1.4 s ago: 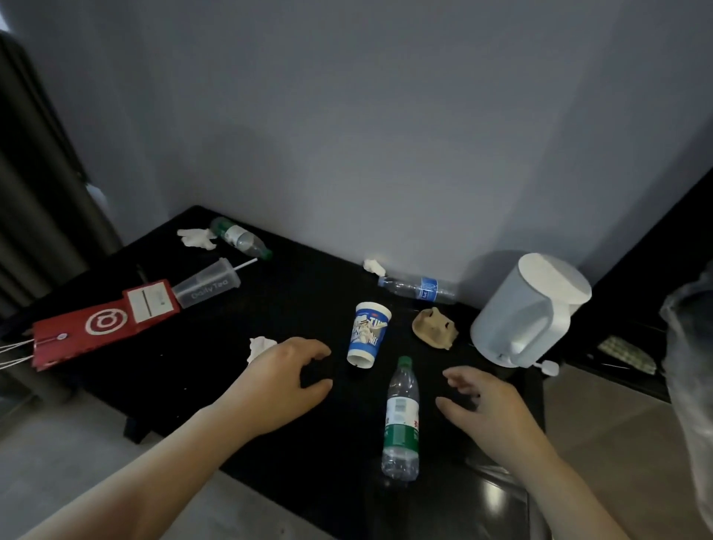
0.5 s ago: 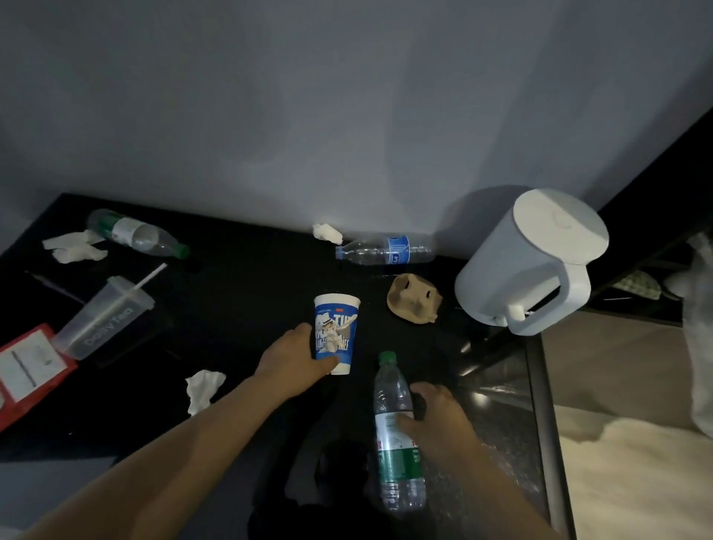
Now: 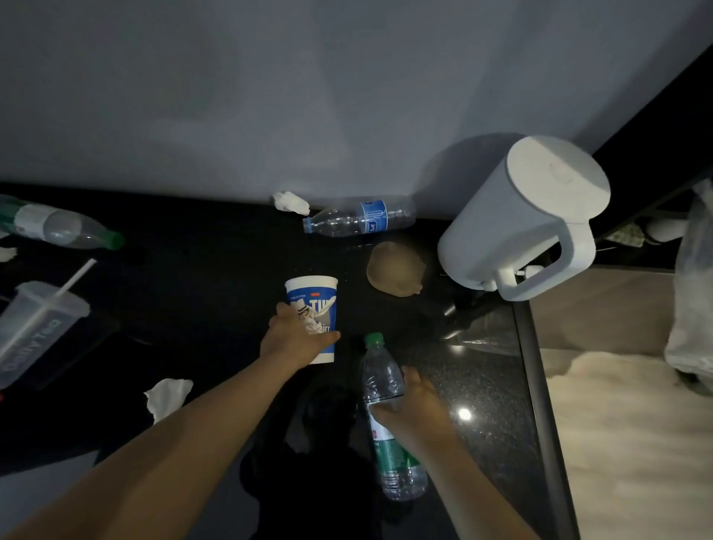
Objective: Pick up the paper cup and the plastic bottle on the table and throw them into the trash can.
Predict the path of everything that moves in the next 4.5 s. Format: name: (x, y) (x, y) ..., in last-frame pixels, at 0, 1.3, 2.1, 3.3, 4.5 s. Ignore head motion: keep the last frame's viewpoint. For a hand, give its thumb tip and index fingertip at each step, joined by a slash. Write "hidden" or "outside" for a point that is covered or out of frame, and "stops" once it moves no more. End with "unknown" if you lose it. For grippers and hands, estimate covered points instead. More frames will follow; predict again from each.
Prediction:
blue and white paper cup: (313, 317) (554, 269) hidden hidden outside
green-label plastic bottle: (391, 420) outside hidden hidden outside
left hand: (338, 335)/(291, 310) (646, 369)/(558, 257) unknown
right hand: (374, 407)/(400, 365) outside unknown

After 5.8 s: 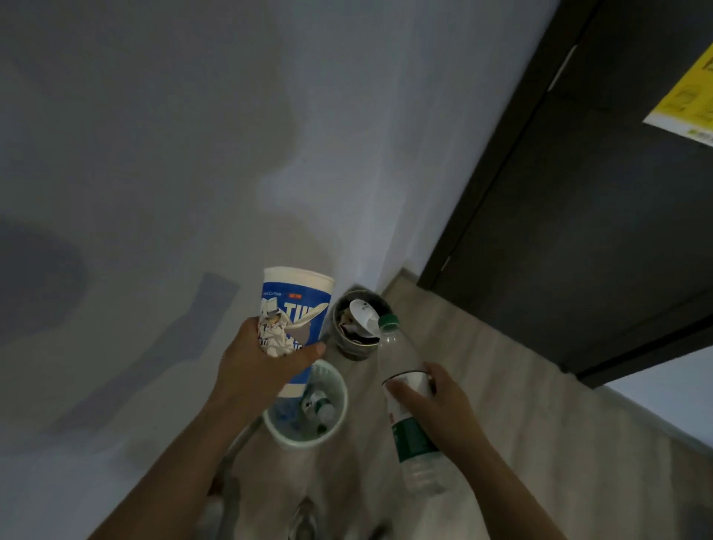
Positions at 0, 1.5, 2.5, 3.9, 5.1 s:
blue and white paper cup: (293, 326) (286, 395) (308, 373) (356, 319) (355, 320)
green-label plastic bottle: (409, 405) (340, 410) (327, 403) stops
left hand: (325, 351)/(291, 328) (305, 397)/(284, 403) (328, 376)/(306, 385) (359, 330)/(347, 324) (355, 323)/(346, 323)
right hand: (390, 379)/(410, 368) (330, 390)/(335, 378) (357, 363)/(358, 360) (400, 344)/(400, 343) (399, 350)/(400, 348)

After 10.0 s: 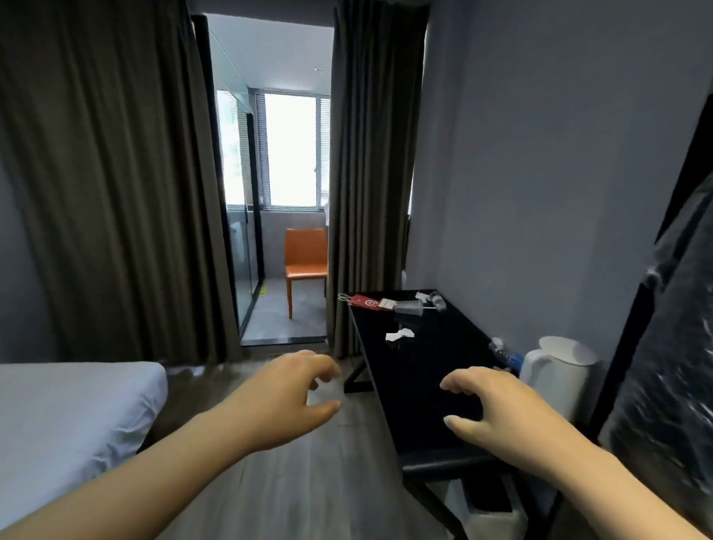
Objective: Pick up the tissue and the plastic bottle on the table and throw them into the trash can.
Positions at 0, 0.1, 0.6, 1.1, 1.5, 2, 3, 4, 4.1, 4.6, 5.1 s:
brown pulp cup holder: (499, 375) (499, 375) (499, 375) (499, 375) (499, 375) (499, 375) (499, 377) (441, 352) stops
left hand: (347, 396)/(348, 368) (350, 368)/(351, 346) (356, 321)/(360, 312) (368, 302)/(373, 299) (392, 296)/(398, 293) (417, 305)/(423, 303) (405, 334)/(411, 327) (441, 327)/(446, 324) (452, 327)/(458, 325) (489, 339)/(501, 336) (482, 341)/(483, 341)
right hand: (439, 415)/(433, 381) (430, 386)/(425, 358) (406, 338)/(408, 325) (404, 321)/(411, 314) (428, 317)/(435, 313) (454, 328)/(461, 325) (478, 368)/(501, 367) (461, 351)/(476, 349) (468, 356)/(482, 356) (496, 351)/(512, 346) (494, 362)/(512, 363)

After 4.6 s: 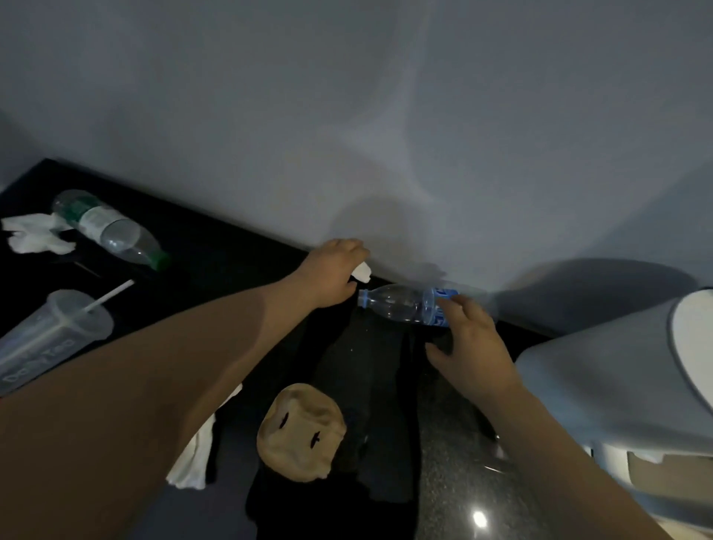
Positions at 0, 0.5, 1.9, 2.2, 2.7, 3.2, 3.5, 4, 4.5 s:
blue-label plastic bottle: (423, 305) (430, 337) (413, 457) (423, 477) outside hidden hidden hidden hidden
brown pulp cup holder: (301, 432) (301, 432) (302, 429) (297, 441) (254, 455) outside hidden hidden hidden
small crumpled white tissue: (360, 271) (332, 286) hidden hidden hidden hidden hidden hidden hidden
long crumpled white tissue: (197, 448) (197, 448) (256, 387) (255, 393) (215, 379) (426, 532) hidden hidden hidden
left hand: (351, 283)/(364, 251) (331, 289)/(327, 279) (323, 436)/(274, 389) (311, 447)/(272, 403) (255, 478)/(237, 388) outside unknown
right hand: (426, 343)/(439, 295) (419, 353)/(436, 314) (390, 475)/(427, 453) (395, 494)/(435, 475) outside unknown

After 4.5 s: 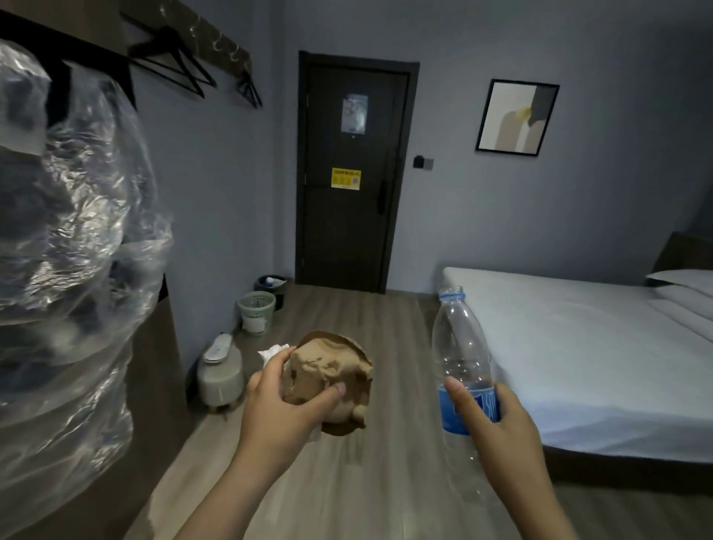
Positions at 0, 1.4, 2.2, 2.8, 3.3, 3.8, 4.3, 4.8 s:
blue-label plastic bottle: (466, 395) (370, 229) (335, 209) (311, 209) (290, 212) (280, 210) (277, 230) (270, 262)
brown pulp cup holder: (328, 382) (328, 240) (303, 220) (279, 218) (261, 218) (259, 222) (261, 243) (265, 274)
long crumpled white tissue: (274, 355) (310, 230) (289, 211) (267, 212) (249, 212) (250, 218) (253, 240) (256, 274)
left hand: (339, 392)/(298, 344) (334, 235)/(317, 229) (308, 216)/(296, 213) (283, 212)/(272, 214) (265, 211)/(254, 215) (264, 214)/(251, 222) (264, 233)/(254, 243) (266, 267)/(256, 273)
right hand: (454, 385)/(458, 387) (366, 233)/(371, 228) (333, 210)/(335, 212) (309, 211)/(311, 211) (289, 213)/(290, 214) (280, 212)/(280, 212) (277, 231)/(276, 232) (270, 263)/(270, 265)

